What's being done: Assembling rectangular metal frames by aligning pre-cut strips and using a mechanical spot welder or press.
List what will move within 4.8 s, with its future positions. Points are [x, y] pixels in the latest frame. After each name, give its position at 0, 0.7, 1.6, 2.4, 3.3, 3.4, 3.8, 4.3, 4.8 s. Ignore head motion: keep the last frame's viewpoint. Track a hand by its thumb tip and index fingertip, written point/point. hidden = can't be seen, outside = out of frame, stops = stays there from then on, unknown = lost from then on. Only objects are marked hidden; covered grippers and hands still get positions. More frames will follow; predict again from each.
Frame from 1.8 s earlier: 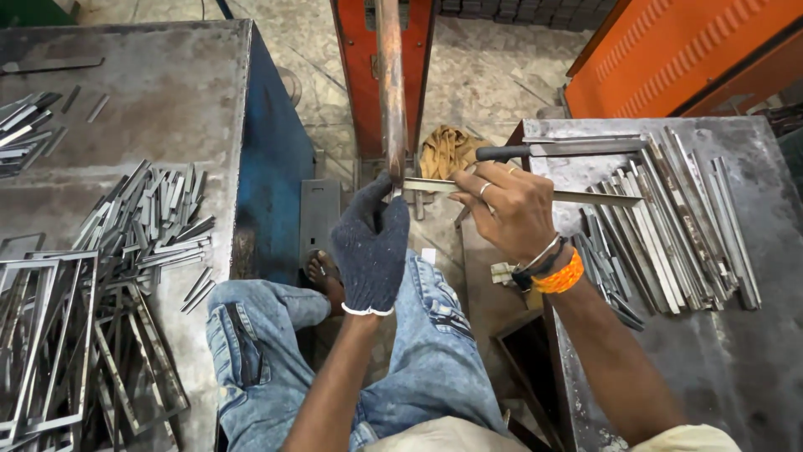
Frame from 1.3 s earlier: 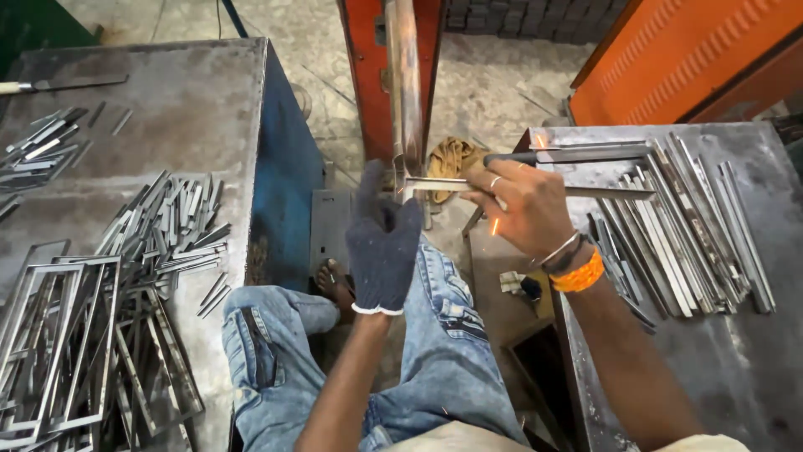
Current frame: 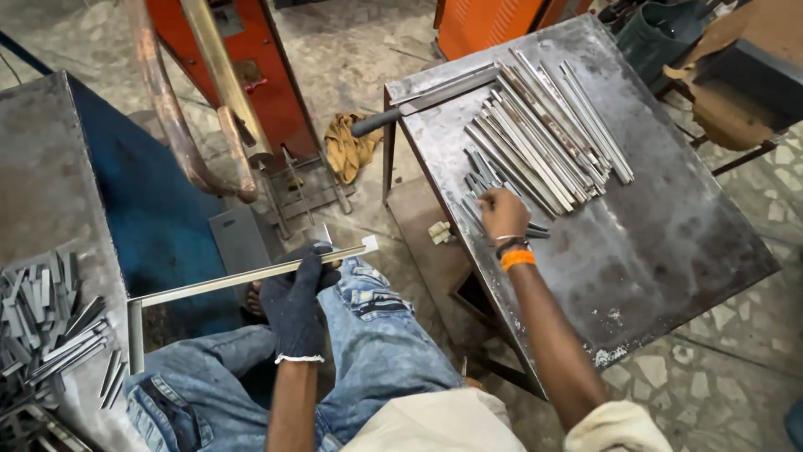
rectangular metal strip frame: [251, 275] [243, 265] [112, 290] [101, 266] [113, 264] [130, 274] [258, 289] [271, 309] [253, 305]
short metal strip: hidden hidden [265, 231] [252, 208] [255, 209] [267, 218] [348, 233] [346, 374] [341, 364]
left hand: [312, 255]/[317, 248] [309, 244]/[314, 238] [187, 244]/[185, 234] [173, 222]/[175, 219] [172, 226]/[180, 221] [179, 238]/[202, 246] [278, 276]/[277, 267] [257, 281]/[267, 275] [232, 279]/[242, 274]
right hand: [479, 201]/[482, 199] [490, 163]/[497, 163] [265, 247]/[259, 205] [251, 224]/[245, 185] [254, 226]/[262, 161] [268, 234]/[278, 172] [353, 246]/[355, 203] [508, 176]/[512, 174] [513, 169]/[526, 155]

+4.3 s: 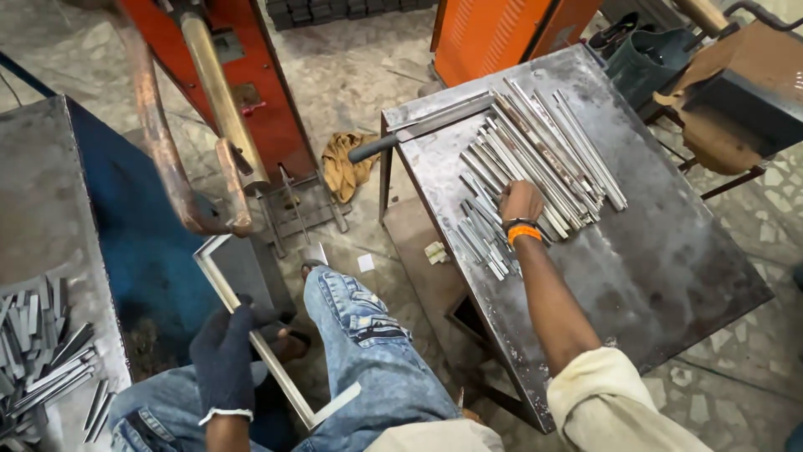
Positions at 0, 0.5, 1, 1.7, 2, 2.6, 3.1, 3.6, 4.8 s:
rectangular metal strip frame: [261, 336] [242, 333] [219, 360] [255, 374] [249, 369] [244, 361] [346, 214] [342, 224] [346, 225]
short metal strip: [336, 403] [332, 393] [308, 434] hidden hidden hidden hidden hidden hidden
long metal strip: hidden hidden [488, 202] [288, 350] [282, 346] [280, 339] hidden hidden hidden
left hand: [247, 308]/[258, 301] [221, 307]/[232, 301] [194, 325]/[200, 306] [199, 355]/[172, 315] [196, 349]/[177, 312] [195, 344]/[174, 304] [322, 316]/[272, 283] [228, 244]/[217, 224] [235, 241]/[218, 226]
right hand: [501, 196]/[505, 194] [506, 190]/[519, 176] [481, 194]/[491, 168] [251, 324]/[252, 262] [246, 322]/[244, 260] [247, 316]/[250, 256] [289, 214]/[269, 192] [279, 216]/[251, 209] [279, 216]/[252, 207]

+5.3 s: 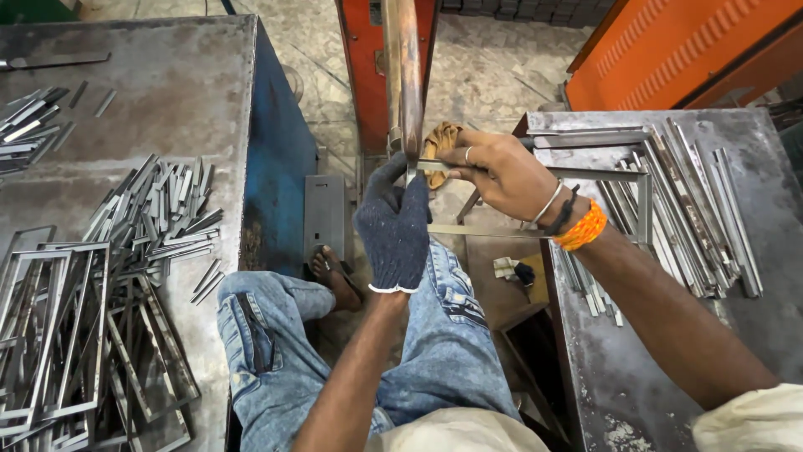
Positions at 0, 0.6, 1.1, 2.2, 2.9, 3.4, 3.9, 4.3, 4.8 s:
rectangular metal strip frame: [532, 202] [529, 214] [412, 280] [283, 223] [286, 213] [290, 211] [272, 253] [294, 204] [297, 203]
left hand: [418, 178]/[407, 159] [419, 191]/[407, 171] [426, 248]/[440, 233] [303, 150]/[328, 188] [287, 140]/[324, 178] [291, 142]/[327, 182] [262, 186]/[304, 220] [285, 130]/[326, 171] [295, 140]/[332, 181]
right hand: [452, 172]/[439, 158] [452, 180]/[439, 169] [368, 248]/[362, 230] [415, 196]/[419, 169] [409, 185]/[416, 160] [417, 191]/[423, 162] [400, 222]/[404, 212] [419, 180]/[423, 174] [427, 188]/[431, 178]

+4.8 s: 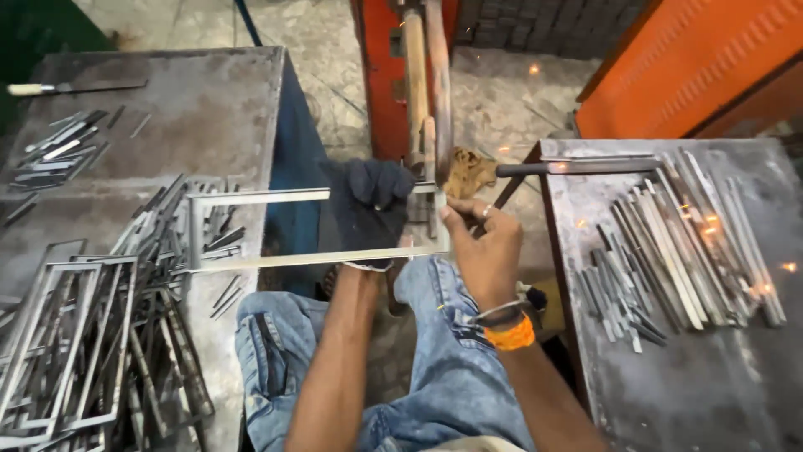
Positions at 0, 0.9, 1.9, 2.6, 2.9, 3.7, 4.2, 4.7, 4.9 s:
rectangular metal strip frame: [319, 226] [69, 353] [97, 333] stops
short metal strip: hidden hidden hidden [214, 285] [216, 285] [312, 242] [436, 256] [418, 249] [408, 228]
long metal angle strip: hidden hidden hidden hidden hidden hidden hidden [698, 272] [644, 239]
left hand: [322, 167]/[354, 207] [37, 343]/[29, 346] [213, 278]/[209, 282] [215, 291]/[200, 287] [223, 298]/[212, 295] [322, 249]/[312, 236] [439, 264]/[446, 249] [417, 254]/[417, 236] [414, 240]/[408, 215]
right hand: [445, 216]/[449, 205] [339, 305]/[341, 299] [376, 307]/[378, 304] [375, 313]/[376, 307] [373, 313]/[374, 308] [536, 260]/[538, 255] [632, 264]/[635, 263] [695, 250]/[724, 238] [628, 221]/[612, 228]

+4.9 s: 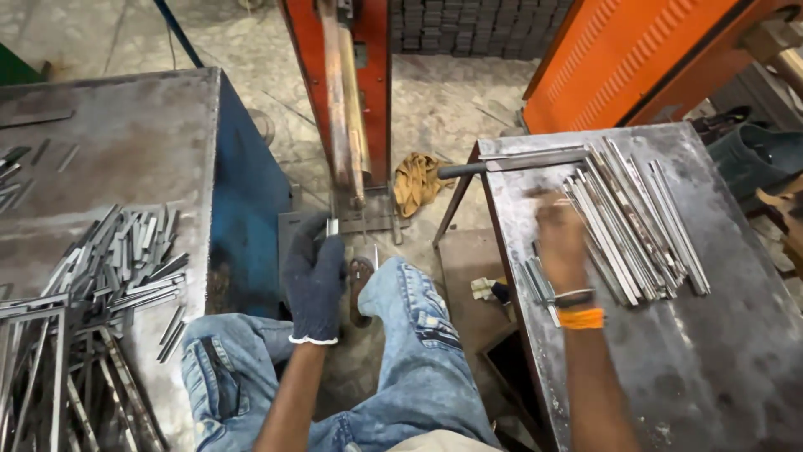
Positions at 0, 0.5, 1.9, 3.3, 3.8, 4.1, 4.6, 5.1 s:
short metal strip: [333, 231] [353, 212] hidden [237, 275] [216, 280] [209, 299] [230, 308] [228, 306]
long metal angle strip: [562, 216] [460, 202] [464, 194] [339, 236] [328, 239] [318, 244] [327, 253] [325, 253]
left hand: [339, 242]/[333, 219] [357, 222]/[349, 199] [359, 207]/[354, 191] [372, 232]/[374, 221] [384, 231]/[385, 223] [393, 231]/[392, 223] [401, 235]/[397, 224] [398, 236]/[395, 227]
right hand: [545, 202]/[534, 210] [395, 205]/[390, 187] [399, 201]/[403, 189] [443, 236]/[442, 229] [434, 231]/[433, 224] [461, 225]/[458, 219] [559, 289]/[563, 289] [541, 269]/[548, 270]

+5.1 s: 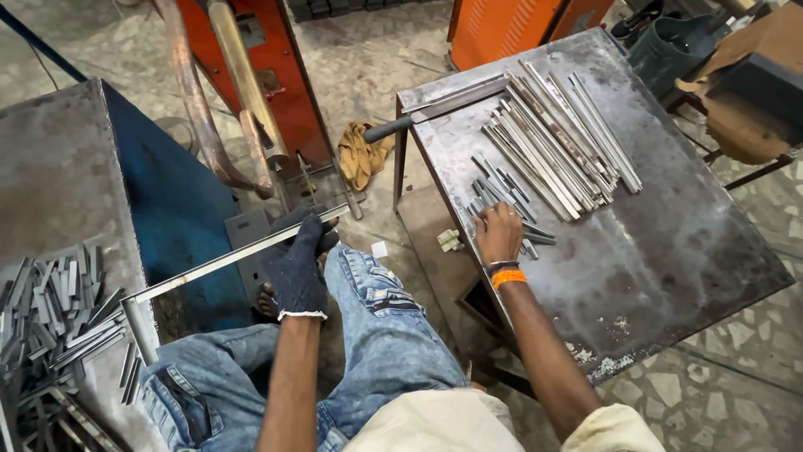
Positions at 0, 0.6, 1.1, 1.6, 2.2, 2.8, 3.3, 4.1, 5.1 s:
short metal strip: [142, 330] [143, 330] [114, 344] [34, 389] [40, 392] [6, 370] [15, 356] [153, 350] [218, 206]
long metal angle strip: [238, 254] [239, 255] [218, 261] [153, 282] [146, 285] [131, 263] [133, 258] [223, 263] [257, 303]
short metal strip: hidden hidden [465, 209] [284, 226] [284, 223] [268, 207] [266, 205] [325, 214] [332, 373]
left hand: [312, 220]/[309, 212] [314, 221]/[311, 214] [289, 225]/[287, 216] [233, 232]/[230, 222] [233, 233]/[230, 224] [217, 211]/[216, 205] [214, 206]/[214, 201] [252, 249]/[252, 248] [239, 267]/[246, 257]
right hand: [476, 219]/[482, 218] [486, 233]/[484, 225] [451, 211]/[457, 204] [296, 240]/[283, 206] [285, 242]/[286, 204] [267, 223]/[264, 186] [266, 219]/[260, 183] [330, 227]/[336, 169] [530, 174]/[533, 173]

